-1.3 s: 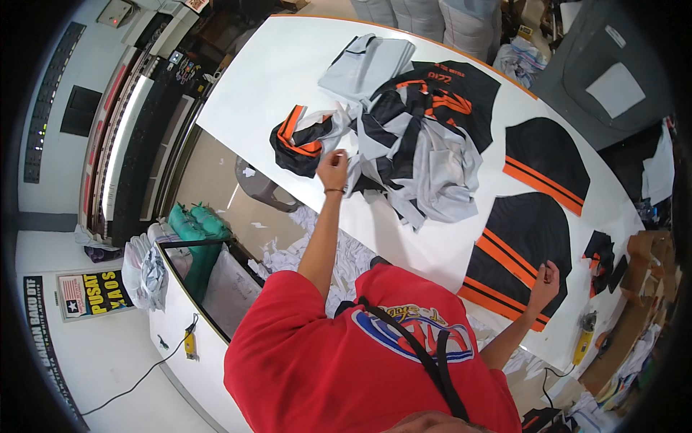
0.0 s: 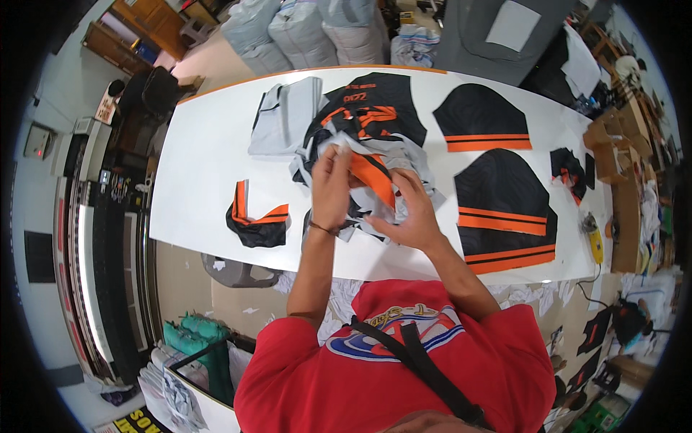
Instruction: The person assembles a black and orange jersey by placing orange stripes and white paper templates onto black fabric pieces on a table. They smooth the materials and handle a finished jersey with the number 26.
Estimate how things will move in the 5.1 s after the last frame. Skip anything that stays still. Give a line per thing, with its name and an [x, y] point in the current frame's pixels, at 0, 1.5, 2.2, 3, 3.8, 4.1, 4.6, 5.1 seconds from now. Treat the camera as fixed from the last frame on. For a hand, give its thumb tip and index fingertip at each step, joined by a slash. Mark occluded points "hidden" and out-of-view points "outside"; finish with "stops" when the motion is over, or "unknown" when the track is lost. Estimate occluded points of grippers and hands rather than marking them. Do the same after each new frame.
black sleeve panel with orange stripes: [370, 179] [530, 152] [502, 185] [500, 194] stops
black sleeve panel with orange stripes: [255, 222] [255, 222] [255, 222] [255, 222] [258, 221] [247, 216] [308, 263] [366, 219]
left hand: [346, 146]/[356, 157] [482, 138]/[497, 121] [453, 199]/[452, 193] [452, 218]/[450, 214] [295, 209]/[283, 206] [256, 214]/[257, 214] [250, 229]/[252, 228] [286, 204]/[280, 204]
right hand: [385, 200]/[389, 175] [581, 175]/[582, 166] [537, 215]/[541, 209] [539, 225]/[544, 217] [497, 207]/[498, 202] [442, 208]/[442, 201] [337, 247]/[332, 213] [431, 224]/[428, 223]

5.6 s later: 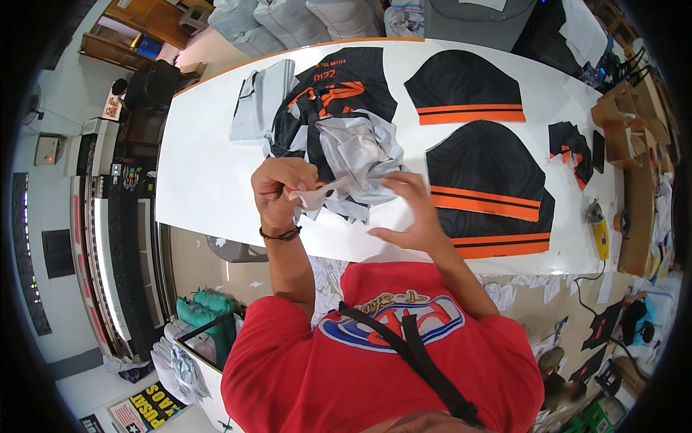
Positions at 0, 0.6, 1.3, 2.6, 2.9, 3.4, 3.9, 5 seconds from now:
black sleeve panel with orange stripes: [330, 192] [432, 219] [496, 137] [466, 92] [466, 88] [463, 92] [444, 85] [440, 91]
black sleeve panel with orange stripes: [465, 89] [465, 89] [465, 89] hidden hidden hidden [443, 86] [440, 91]
left hand: [295, 198]/[297, 190] [340, 241]/[335, 239] [405, 100]/[407, 92] [421, 122]/[417, 119] [422, 124]/[418, 121] [418, 121]/[413, 115] [417, 97]/[423, 108] [428, 177]/[427, 174]
right hand: [378, 224]/[386, 184] [436, 210]/[438, 195] [543, 116]/[540, 108] [518, 114]/[519, 108] [519, 113]/[520, 107] [510, 113]/[519, 114] [433, 114]/[430, 103] [524, 208]/[534, 213]

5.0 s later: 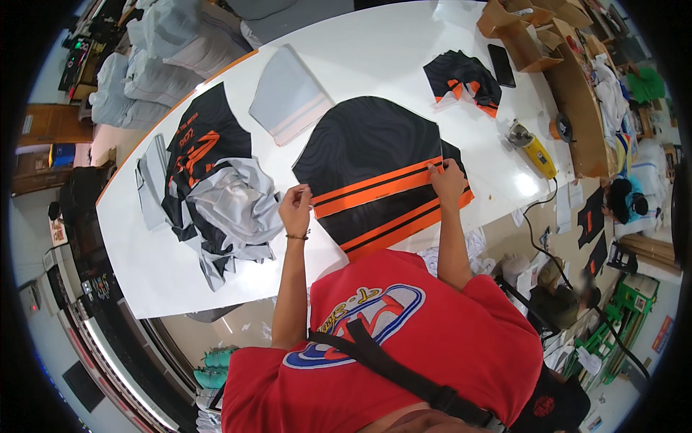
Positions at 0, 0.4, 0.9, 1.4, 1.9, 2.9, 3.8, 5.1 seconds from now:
black sleeve panel with orange stripes: [370, 152] [369, 146] [358, 146] [371, 145] [368, 144] [364, 145] [340, 160] [267, 82]
black sleeve panel with orange stripes: hidden hidden hidden hidden hidden hidden [336, 162] [251, 82]
left hand: [307, 190]/[306, 186] [326, 189]/[327, 186] [348, 164]/[353, 161] [356, 189]/[352, 171] [355, 190]/[352, 171] [355, 189]/[352, 171] [317, 182]/[310, 187] [222, 97]/[224, 93]
right hand: [431, 166]/[445, 165] [433, 161]/[441, 164] [377, 149]/[384, 150] [437, 161]/[443, 166] [434, 161]/[441, 163] [424, 150]/[431, 151] [365, 177]/[374, 162] [278, 48]/[283, 50]

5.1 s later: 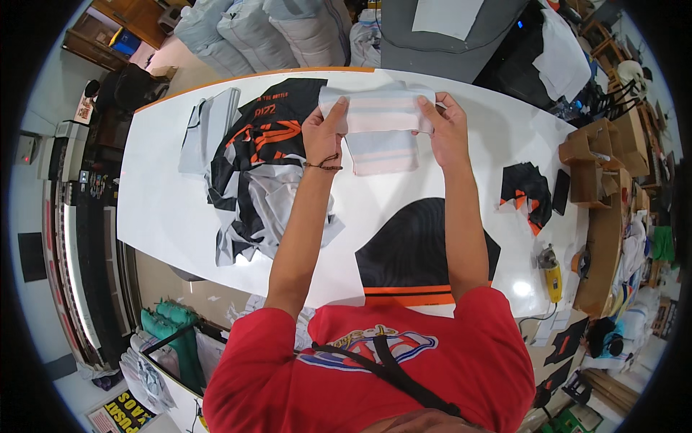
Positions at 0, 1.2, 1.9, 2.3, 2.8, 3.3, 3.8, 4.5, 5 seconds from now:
black sleeve panel with orange stripes: [378, 110] [391, 152] [372, 386] [335, 421] outside outside outside stops
black sleeve panel with orange stripes: [378, 110] [391, 152] [372, 386] [335, 421] outside outside outside stops
left hand: [342, 104]/[344, 100] [353, 142]/[343, 144] [389, 346]/[395, 342] [360, 405]/[365, 404] outside [337, 421]/[337, 418] [351, 366]/[353, 358] [340, 354]/[341, 346] [341, 367]/[343, 360]
right hand: [423, 99]/[422, 101] [399, 152]/[406, 150] [379, 382]/[385, 381] [331, 419]/[335, 418] outside outside outside outside outside

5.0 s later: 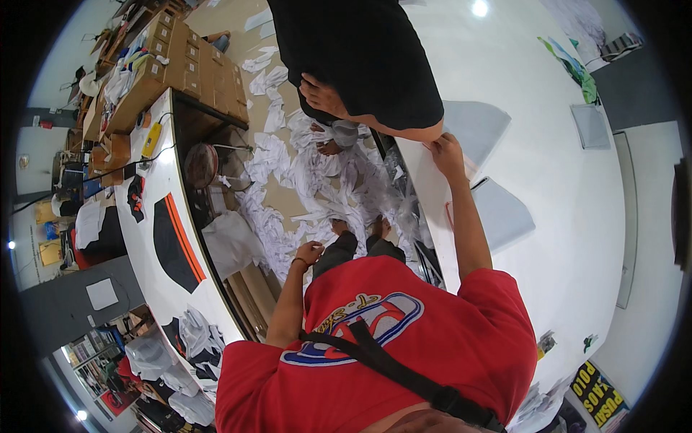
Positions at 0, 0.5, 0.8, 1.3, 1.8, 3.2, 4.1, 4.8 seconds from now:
black sleeve panel with orange stripes: [135, 198] [135, 198] [135, 198] [135, 198] [135, 198] [135, 198] [138, 201] [113, 234]
left hand: [324, 248]/[321, 246] [318, 257]/[315, 256] [323, 251]/[321, 249] [322, 257]/[319, 256] [325, 246]/[322, 246] [193, 279]/[192, 288] [158, 227]/[159, 231] [99, 235]/[105, 234]
right hand: [431, 143]/[432, 141] [436, 138]/[438, 136] [437, 139]/[438, 137] [432, 141]/[433, 137] [431, 139]/[436, 137] [243, 196]/[242, 190] [187, 194]/[194, 191] [163, 205]/[166, 201]

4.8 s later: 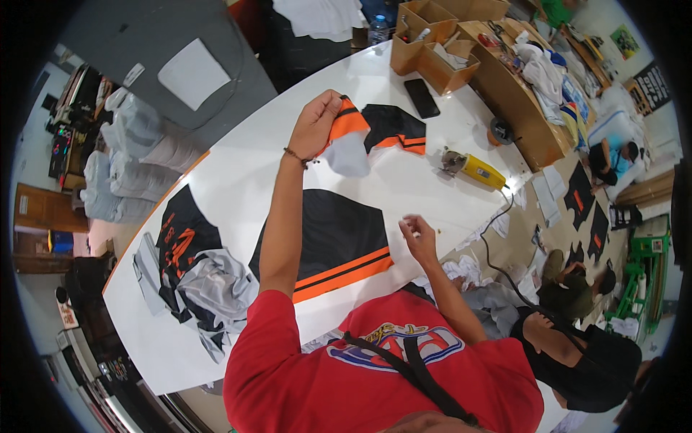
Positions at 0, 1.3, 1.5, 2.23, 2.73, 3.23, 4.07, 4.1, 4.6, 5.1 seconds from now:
black sleeve panel with orange stripes: [346, 135] [290, 172] [288, 158] [272, 166] [265, 166] stops
black sleeve panel with orange stripes: [395, 128] [395, 128] [395, 128] [386, 130] [387, 128] [392, 146] [367, 123] [370, 122] [363, 130] [363, 130]
left hand: [340, 98]/[343, 113] [219, 175]/[227, 166] [213, 165]/[220, 155] [236, 211]/[235, 201] [374, 164]/[369, 155] [351, 157]/[349, 154] [300, 135]/[303, 121] [303, 140]/[306, 127] [339, 202]/[338, 198] [388, 178]/[380, 176]
right hand: [403, 224]/[405, 220] [372, 173]/[365, 162] [364, 140]/[356, 132] [395, 151]/[397, 141] [415, 153]/[421, 143] [433, 145]/[430, 152] [428, 147]/[428, 140] [428, 151]/[428, 146] [466, 245]/[475, 249] [489, 222]/[474, 223]

